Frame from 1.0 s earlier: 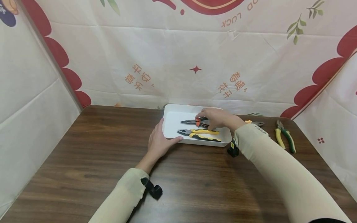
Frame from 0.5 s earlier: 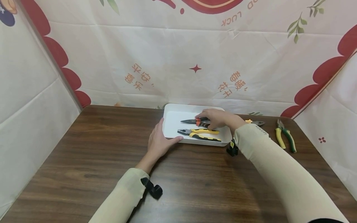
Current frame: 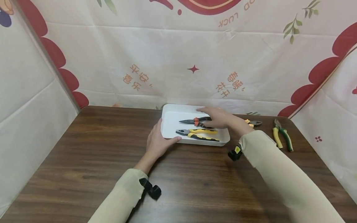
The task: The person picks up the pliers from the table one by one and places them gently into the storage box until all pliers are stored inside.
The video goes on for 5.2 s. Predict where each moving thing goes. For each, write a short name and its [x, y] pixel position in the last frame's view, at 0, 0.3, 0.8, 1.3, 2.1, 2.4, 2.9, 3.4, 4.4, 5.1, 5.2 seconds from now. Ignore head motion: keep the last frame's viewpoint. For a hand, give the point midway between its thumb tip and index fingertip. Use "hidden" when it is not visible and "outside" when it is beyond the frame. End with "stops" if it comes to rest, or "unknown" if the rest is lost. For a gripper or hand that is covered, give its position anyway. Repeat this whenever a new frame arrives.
right hand: [205, 117] [212, 116] [234, 112] [265, 111] [286, 116] [289, 122] [288, 129] [286, 133] stops

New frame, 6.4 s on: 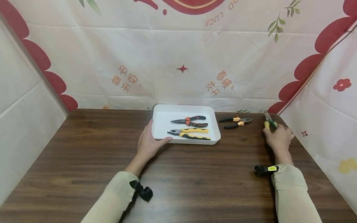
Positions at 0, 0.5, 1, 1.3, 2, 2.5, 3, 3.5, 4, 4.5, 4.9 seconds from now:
green and yellow pliers: [270, 124] [271, 119] [272, 114] [274, 108] [269, 102] [258, 103] [249, 104] [241, 106] [234, 107] [227, 109] [218, 114]
right hand: [278, 127] [278, 123] [278, 116] [279, 112] [275, 105] [264, 106] [255, 107] [247, 109] [242, 111] [234, 113] [226, 117]

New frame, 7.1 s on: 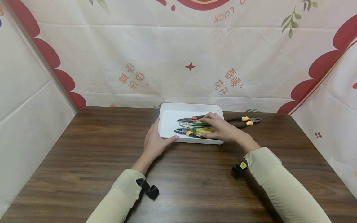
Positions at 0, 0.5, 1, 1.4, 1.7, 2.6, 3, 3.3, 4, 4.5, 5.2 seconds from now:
right hand: [206, 128] [205, 130] [205, 130] [205, 131] [206, 131] [220, 122] [231, 117] [236, 115] [243, 119] [242, 122] [243, 122]

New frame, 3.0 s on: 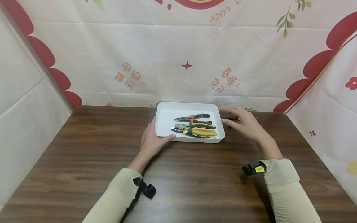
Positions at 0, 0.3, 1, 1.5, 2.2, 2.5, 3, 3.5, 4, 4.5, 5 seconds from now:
right hand: [227, 116] [232, 114] [239, 118] [239, 121] [239, 121] [239, 122] [239, 123] [239, 122] [238, 122] [239, 119] [239, 116]

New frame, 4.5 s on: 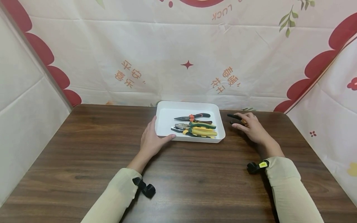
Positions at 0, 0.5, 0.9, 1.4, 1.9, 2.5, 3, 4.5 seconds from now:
black and orange pliers: [240, 120] [241, 116] [237, 114] [223, 109] [210, 107] [200, 110] [195, 112] [191, 114]
right hand: [240, 119] [239, 116] [235, 112] [221, 108] [207, 107] [197, 110] [192, 112] [190, 116]

